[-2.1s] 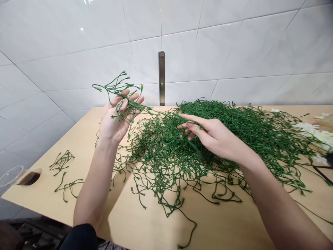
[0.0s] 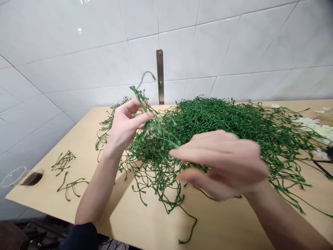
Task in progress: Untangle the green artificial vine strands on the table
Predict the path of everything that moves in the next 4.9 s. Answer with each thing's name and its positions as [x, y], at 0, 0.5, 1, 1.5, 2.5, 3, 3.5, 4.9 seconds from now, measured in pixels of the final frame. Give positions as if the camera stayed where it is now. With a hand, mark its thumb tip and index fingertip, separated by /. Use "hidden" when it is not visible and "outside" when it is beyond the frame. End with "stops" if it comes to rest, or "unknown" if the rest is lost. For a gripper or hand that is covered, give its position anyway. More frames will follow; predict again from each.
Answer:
small tangled bunch of green vine strands: [152, 119] [175, 141] [168, 153] [166, 153] [164, 154] [165, 153] [163, 154] [167, 158]
left hand: [156, 116]/[148, 110] [165, 146]/[171, 144] [168, 155]/[166, 160] [167, 155]/[167, 158] [165, 156]/[158, 156] [162, 152]/[158, 157] [166, 156]/[164, 157] [169, 161]/[165, 161]
right hand: [171, 175]/[172, 168] [183, 135]/[175, 125] [175, 155]/[170, 152] [170, 152]/[168, 149] [173, 154]/[166, 153] [172, 152]/[171, 151] [170, 149]/[167, 153] [175, 158]/[170, 159]

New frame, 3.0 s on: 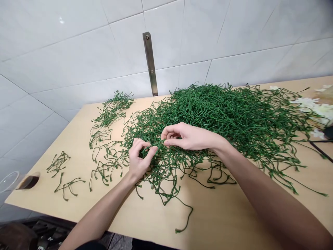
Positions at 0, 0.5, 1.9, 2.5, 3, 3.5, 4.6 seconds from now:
small tangled bunch of green vine strands: [157, 147] [156, 147] [160, 152] [160, 152] [159, 151] stops
left hand: [154, 146]/[151, 152] [159, 149]/[157, 150] [163, 154]/[159, 155] [156, 151]/[158, 156] [161, 152]/[158, 157] [161, 152]/[157, 156] [160, 151]/[154, 158]
right hand: [163, 145]/[163, 144] [162, 142]/[160, 147] [167, 151]/[162, 152] [168, 152]/[170, 151] [169, 145]/[163, 146] [166, 150]/[162, 147] [164, 151]/[161, 148]

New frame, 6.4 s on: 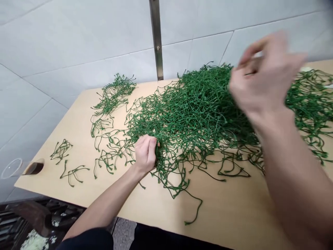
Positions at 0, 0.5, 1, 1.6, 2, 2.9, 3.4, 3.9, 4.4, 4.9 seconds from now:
small tangled bunch of green vine strands: [158, 144] [163, 137] [164, 140] [168, 139] [168, 135] [166, 140] [166, 136] [164, 137] [164, 137] [164, 135]
left hand: [155, 138]/[159, 148] [161, 139]/[163, 141] [159, 138]/[159, 137] [164, 139]/[165, 139] [166, 139]/[166, 136] [163, 138]/[164, 138] [167, 141]/[167, 135] [160, 136]/[164, 134] [162, 136]/[162, 135] [164, 138]/[162, 136]
right hand: [224, 70]/[210, 69] [169, 135]/[166, 132] [173, 139]/[167, 140] [178, 140]/[174, 139] [174, 128]/[168, 125] [168, 145]/[164, 140] [167, 137]/[168, 136] [164, 117]/[157, 112] [183, 99]/[189, 89] [170, 133]/[162, 121]

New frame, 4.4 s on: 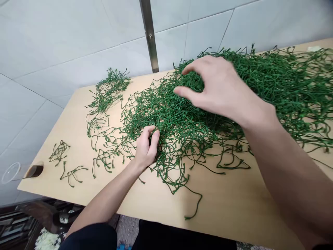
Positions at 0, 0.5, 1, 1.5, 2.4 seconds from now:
right hand: [177, 91]/[184, 79] [165, 129]/[156, 117] [168, 120]/[161, 128] [165, 127]/[166, 127] [172, 124]/[166, 128]

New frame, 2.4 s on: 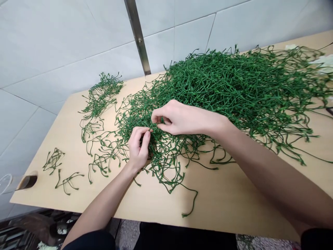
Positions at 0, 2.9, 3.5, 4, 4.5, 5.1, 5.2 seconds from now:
small tangled bunch of green vine strands: [153, 132] [153, 135] [143, 136] [149, 132] stops
left hand: [148, 133]/[151, 134] [149, 134]/[154, 142] [140, 136]/[147, 142] [145, 135]/[147, 138] [146, 133]/[146, 134] [151, 134]/[148, 134] [151, 135]/[149, 137]
right hand: [163, 125]/[158, 129] [160, 116]/[166, 121] [186, 88]/[181, 87] [157, 121]/[158, 123] [153, 129]/[154, 131] [149, 126]/[148, 123] [144, 126]/[148, 122]

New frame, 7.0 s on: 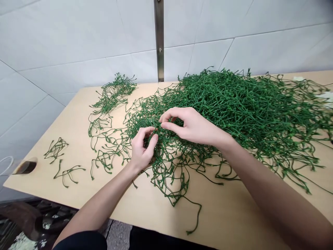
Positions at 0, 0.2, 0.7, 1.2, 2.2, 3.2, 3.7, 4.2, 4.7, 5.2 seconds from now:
small tangled bunch of green vine strands: [157, 132] [156, 132] [155, 132] [154, 139] [152, 140] [165, 137] [166, 137] [162, 140] [166, 142] [163, 141]
left hand: [156, 136]/[156, 132] [153, 135]/[152, 133] [153, 134]/[149, 134] [160, 141]/[155, 141] [155, 147]/[151, 132] [162, 141]/[166, 139] [164, 141]/[165, 141] [160, 139]/[162, 143] [163, 141]/[165, 141] [160, 142]/[162, 144]
right hand: [162, 125]/[164, 129] [162, 131]/[163, 133] [174, 118]/[174, 119] [160, 130]/[154, 121] [184, 95]/[182, 88] [177, 132]/[166, 128] [174, 135]/[169, 139] [202, 102]/[202, 107] [172, 141]/[169, 142] [194, 112]/[193, 116]

